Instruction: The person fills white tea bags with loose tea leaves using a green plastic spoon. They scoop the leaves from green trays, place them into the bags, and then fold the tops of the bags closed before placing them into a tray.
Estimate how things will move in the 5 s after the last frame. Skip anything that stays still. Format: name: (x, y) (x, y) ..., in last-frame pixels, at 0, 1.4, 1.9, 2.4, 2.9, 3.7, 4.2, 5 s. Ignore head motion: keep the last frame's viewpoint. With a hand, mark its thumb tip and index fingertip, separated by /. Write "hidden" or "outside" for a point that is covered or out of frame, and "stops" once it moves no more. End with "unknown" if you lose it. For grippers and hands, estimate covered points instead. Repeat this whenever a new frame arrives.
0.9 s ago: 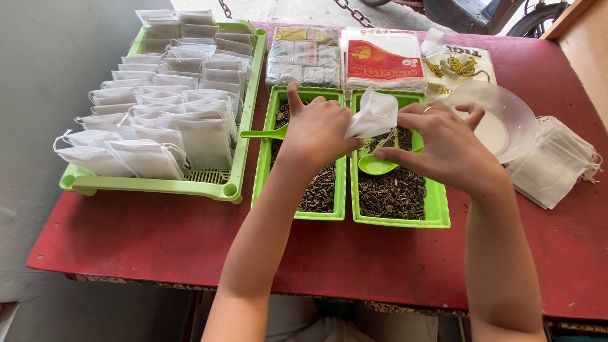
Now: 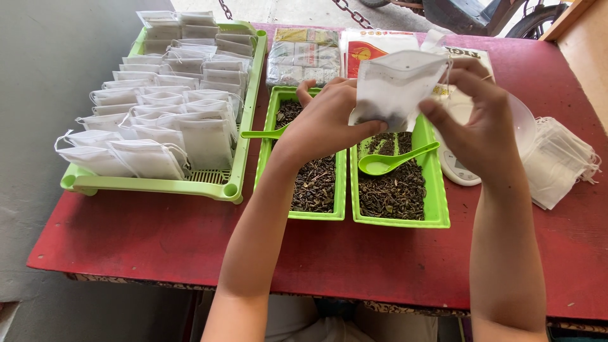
white drawstring tea bag: (397, 90) (410, 86) (407, 87) (410, 92) (417, 93) (395, 109) (386, 106) (384, 102)
left hand: (384, 129)/(370, 123) (399, 132)/(376, 130) (406, 119)/(391, 111) (397, 103)/(390, 107) (398, 134)/(383, 134) (379, 116)/(379, 108) (368, 100)/(360, 100) (361, 94)/(358, 94)
right hand: (420, 102)/(423, 83) (404, 109)/(409, 98) (411, 101)/(414, 94) (404, 105)/(404, 96) (402, 109)/(400, 92) (383, 108)/(398, 115) (404, 100)/(407, 93) (410, 94)/(420, 91)

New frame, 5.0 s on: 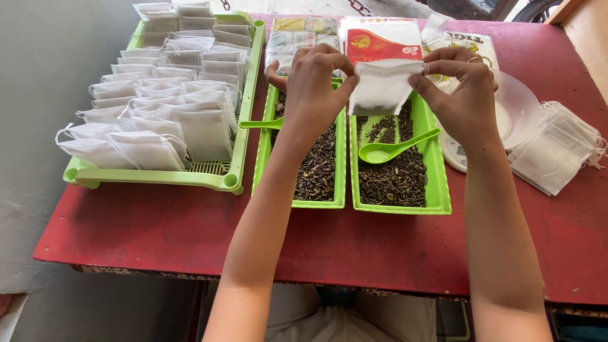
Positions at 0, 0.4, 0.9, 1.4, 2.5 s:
white drawstring tea bag: (383, 87) (390, 81) (474, 73) (498, 88) (487, 84)
left hand: (359, 79)/(356, 80) (369, 69)/(368, 67) (448, 56)/(451, 60) (476, 68)/(479, 75) (455, 63)/(453, 59)
right hand: (409, 80)/(419, 76) (419, 71)/(426, 69) (510, 65)/(519, 61) (530, 85)/(537, 84) (546, 91)/(543, 84)

